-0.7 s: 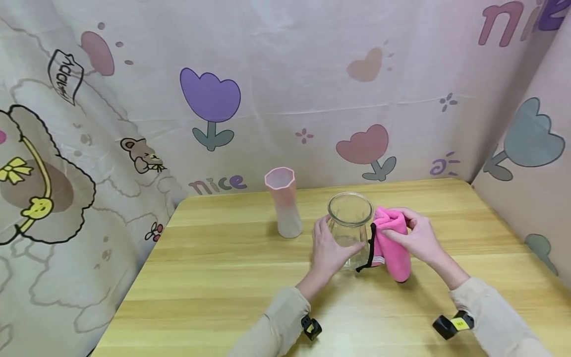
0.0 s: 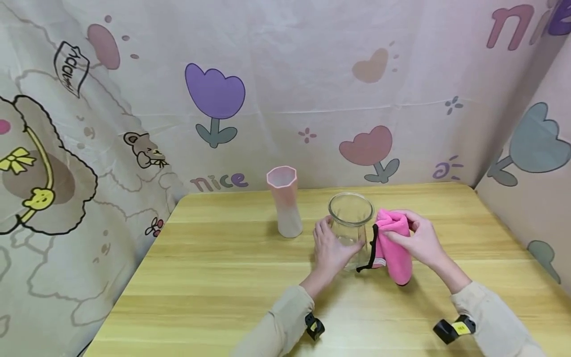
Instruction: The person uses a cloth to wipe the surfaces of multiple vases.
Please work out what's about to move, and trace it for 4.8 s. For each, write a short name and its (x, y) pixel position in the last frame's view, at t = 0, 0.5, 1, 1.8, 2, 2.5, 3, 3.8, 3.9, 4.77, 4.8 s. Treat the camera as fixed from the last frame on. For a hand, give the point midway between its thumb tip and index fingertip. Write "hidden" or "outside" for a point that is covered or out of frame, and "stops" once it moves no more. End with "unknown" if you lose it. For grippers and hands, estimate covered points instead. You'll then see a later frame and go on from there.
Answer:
pink cloth with black trim: (393, 246) (388, 247) (386, 250) (381, 237) (381, 238) (380, 245) (387, 255) (393, 263) (391, 259) (383, 241) (382, 240)
left hand: (344, 231) (338, 231) (334, 229) (329, 231) stops
right hand: (384, 225) (380, 225) (374, 229) (370, 218) (369, 219) (363, 226) (364, 238) (365, 247) (365, 244) (370, 218) (371, 218)

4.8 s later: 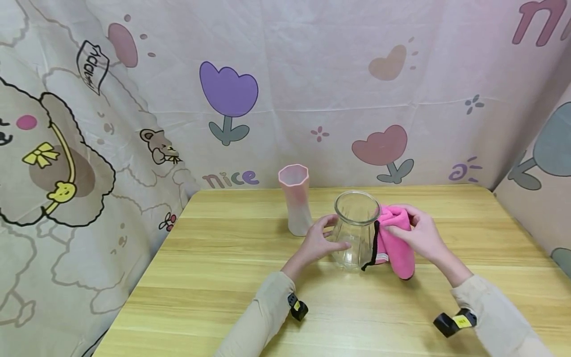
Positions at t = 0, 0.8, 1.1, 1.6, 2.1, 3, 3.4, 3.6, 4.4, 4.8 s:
pink cloth with black trim: (395, 242) (391, 246) (394, 252) (401, 261) (406, 268) (393, 246) (393, 242) (395, 240) (400, 242) (400, 243)
right hand: (384, 219) (377, 224) (375, 231) (376, 242) (375, 250) (377, 225) (382, 220) (387, 218) (393, 219) (393, 220)

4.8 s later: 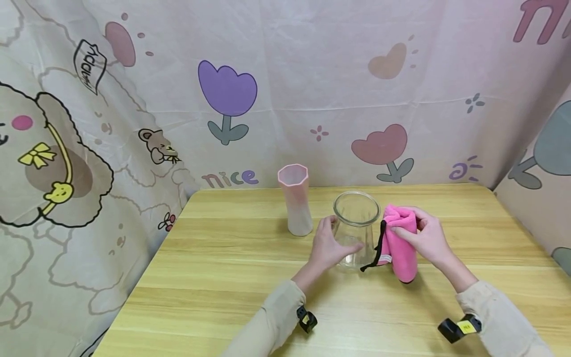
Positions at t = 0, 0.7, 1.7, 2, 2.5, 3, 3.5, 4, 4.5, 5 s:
pink cloth with black trim: (400, 243) (398, 247) (395, 234) (392, 238) (392, 248) (399, 261) (405, 266) (394, 250) (395, 241) (393, 240)
left hand: (346, 232) (338, 230) (334, 234) stops
right hand: (393, 220) (392, 224) (388, 213) (381, 217) (373, 229) (374, 243) (375, 250) (373, 231) (380, 218) (377, 220)

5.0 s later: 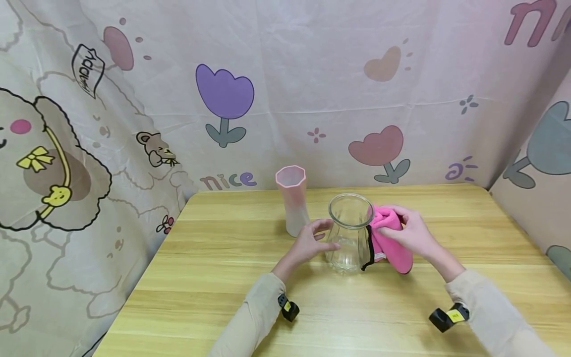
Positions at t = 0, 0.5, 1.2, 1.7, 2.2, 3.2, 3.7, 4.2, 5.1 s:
clear glass vase: (347, 235) (347, 235) (347, 236) (348, 235) (347, 234) (346, 231) (348, 217) (353, 206) (354, 200)
pink cloth with black trim: (390, 240) (391, 252) (401, 266) (399, 262) (388, 245) (397, 243) (402, 244) (402, 244) (398, 247)
left hand: (333, 235) (332, 235) (333, 235) (332, 235) (332, 235) (333, 233) (337, 219) (340, 208) (335, 209)
right hand: (374, 220) (369, 233) (373, 251) (372, 245) (371, 224) (388, 218) (393, 219) (392, 220) (386, 222)

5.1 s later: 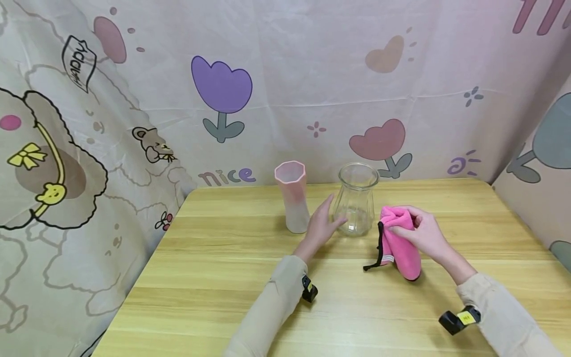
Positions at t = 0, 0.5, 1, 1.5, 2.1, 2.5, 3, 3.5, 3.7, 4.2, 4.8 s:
pink and white vase: (294, 197) (294, 197) (294, 197) (294, 197) (308, 209) (318, 219) (328, 228) stops
pink cloth with black trim: (400, 244) (404, 245) (404, 244) (405, 245) (403, 244) (399, 243) (393, 243) (373, 224) (366, 224) (366, 248) (373, 267)
left hand: (335, 206) (316, 213) (285, 202) (289, 202) (303, 215) (313, 223) (322, 233) stops
right hand: (388, 219) (392, 219) (393, 219) (393, 219) (391, 218) (386, 218) (380, 219) (359, 204) (350, 206) (343, 233) (345, 253)

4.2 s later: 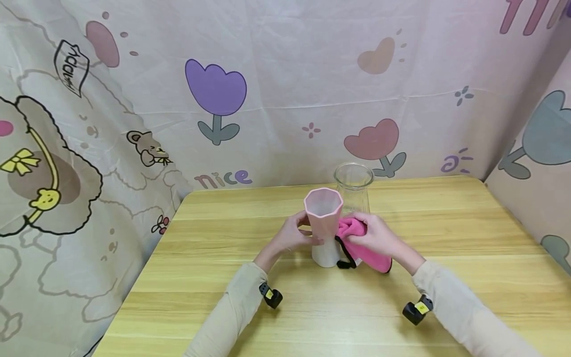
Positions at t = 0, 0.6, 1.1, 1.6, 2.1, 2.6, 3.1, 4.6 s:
pink cloth with black trim: (362, 247) (370, 265) (367, 260) (361, 241) (361, 225) (361, 237) (362, 251) (361, 243)
right hand: (339, 232) (342, 252) (342, 244) (341, 222) (345, 205) (343, 222) (340, 237) (341, 224)

